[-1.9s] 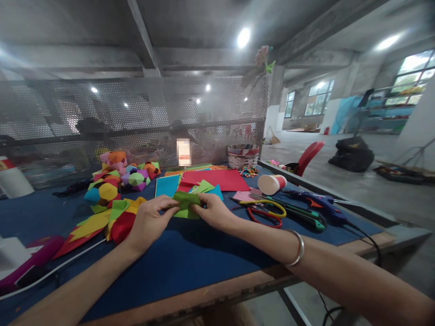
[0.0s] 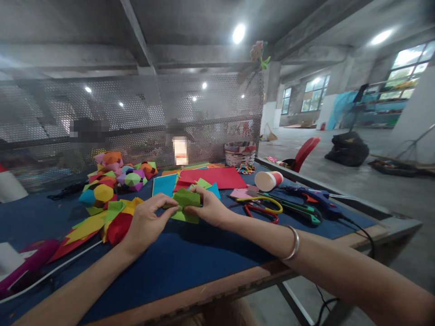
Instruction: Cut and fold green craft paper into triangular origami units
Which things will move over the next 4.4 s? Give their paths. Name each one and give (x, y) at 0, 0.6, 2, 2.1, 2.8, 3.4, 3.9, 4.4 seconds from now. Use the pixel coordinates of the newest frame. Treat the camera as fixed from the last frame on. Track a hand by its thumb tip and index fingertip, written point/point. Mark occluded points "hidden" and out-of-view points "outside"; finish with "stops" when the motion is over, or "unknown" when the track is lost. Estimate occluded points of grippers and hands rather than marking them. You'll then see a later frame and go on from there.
green square of craft paper: (186, 205) (186, 205) (176, 201) (176, 201) (179, 200) (191, 235) (192, 244) (192, 245)
left hand: (177, 205)/(177, 209) (177, 205)/(178, 194) (178, 201)/(170, 202) (176, 199)/(172, 201) (181, 214)/(180, 208) (171, 229)/(188, 218) (181, 250)/(187, 257) (179, 251)/(185, 265)
right hand: (182, 211)/(186, 199) (180, 211)/(181, 204) (190, 202)/(186, 204) (189, 203)/(186, 205) (189, 195)/(189, 202) (206, 230)/(205, 235) (207, 250)/(212, 263) (208, 246)/(198, 248)

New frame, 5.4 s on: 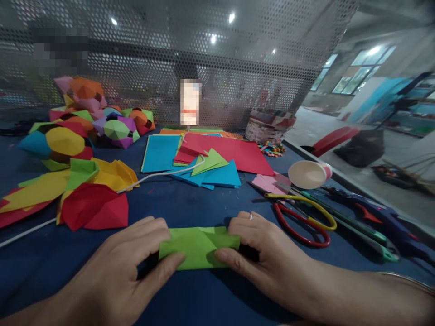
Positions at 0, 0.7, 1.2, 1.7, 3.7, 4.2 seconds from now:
green square of craft paper: (198, 247) (198, 246) (198, 246) (201, 246) (201, 250) (209, 240)
left hand: (180, 250)/(176, 259) (178, 240)/(159, 260) (176, 237)/(160, 260) (179, 267)/(200, 276) (160, 280)/(185, 260) (173, 257)/(191, 223)
right hand: (211, 252)/(232, 262) (216, 237)/(237, 249) (217, 236)/(234, 247) (220, 235)/(234, 246) (220, 258)/(227, 255) (224, 264)/(224, 268)

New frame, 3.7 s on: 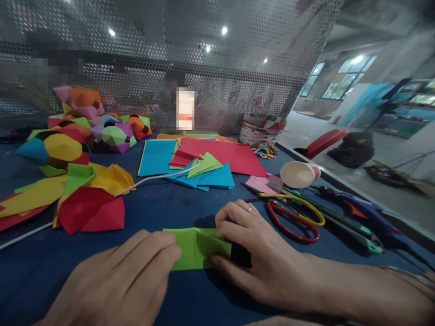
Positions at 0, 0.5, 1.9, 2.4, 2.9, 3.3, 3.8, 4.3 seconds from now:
green square of craft paper: (196, 248) (202, 237) (151, 302) (178, 240) (183, 245) (179, 250) (171, 253) (155, 251)
scissors with red and yellow handles: (288, 209) (288, 209) (288, 209) (288, 209) (288, 209) (280, 204) (279, 195) (195, 222)
left hand: (156, 277)/(179, 258) (168, 254)/(184, 220) (190, 253)/(204, 221) (187, 226)/(178, 210) (185, 221)/(179, 217) (169, 233)/(166, 222) (165, 232)/(161, 220) (152, 220)/(154, 208)
right hand: (214, 255)/(220, 251) (217, 259)/(216, 263) (190, 238)/(195, 241) (174, 229)/(196, 232) (182, 225)/(189, 234) (274, 215)/(270, 201) (269, 203)/(260, 187) (142, 273)/(188, 234)

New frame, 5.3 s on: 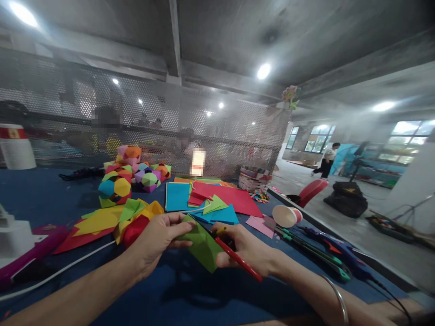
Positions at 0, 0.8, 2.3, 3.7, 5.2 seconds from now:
green square of craft paper: (202, 244) (201, 244) (204, 248) (208, 252) (211, 243)
scissors with red and yellow handles: (225, 243) (224, 243) (226, 250) (233, 237) (274, 233)
left hand: (203, 227)/(196, 226) (204, 225)/(197, 226) (210, 227)/(202, 232) (209, 226)/(201, 236) (214, 260)/(212, 218)
right hand: (210, 269)/(220, 250) (203, 263)/(220, 253) (203, 270)/(221, 258) (209, 236)/(226, 243) (226, 258)/(227, 268)

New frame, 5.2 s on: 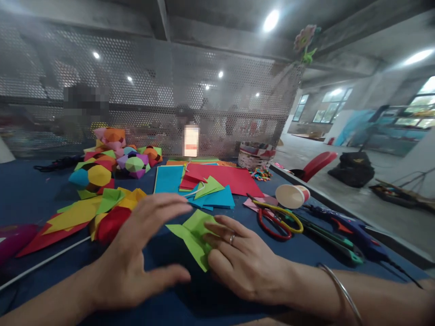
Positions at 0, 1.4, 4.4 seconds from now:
green square of craft paper: (195, 235) (203, 256) (202, 259)
left hand: (191, 262)/(191, 210) (187, 250)/(177, 270) (145, 291)/(181, 289)
right hand: (210, 255)/(214, 263) (211, 249)/(227, 253) (251, 274)/(236, 280)

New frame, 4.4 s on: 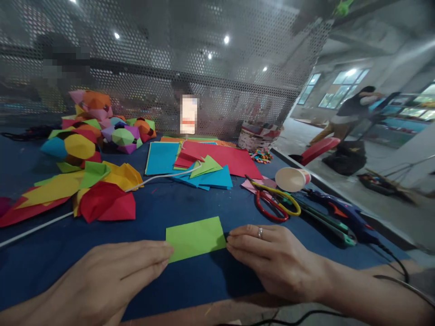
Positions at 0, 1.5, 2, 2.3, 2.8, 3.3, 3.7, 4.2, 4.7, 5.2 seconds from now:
green square of craft paper: (195, 239) (188, 245) (202, 252) (202, 242) (202, 245) (202, 245) (202, 245) (205, 246) (204, 241) (208, 240)
left hand: (132, 270)/(171, 269) (185, 227)/(188, 203) (188, 280)/(199, 246) unknown
right hand: (246, 254)/(229, 258) (220, 241)/(216, 261) (227, 249)/(228, 265) (221, 252)/(222, 254) (212, 236)/(229, 246) (216, 235)/(229, 244) (216, 238)/(228, 244) (216, 234)/(226, 241) (214, 235)/(224, 241) (216, 251)/(219, 222)

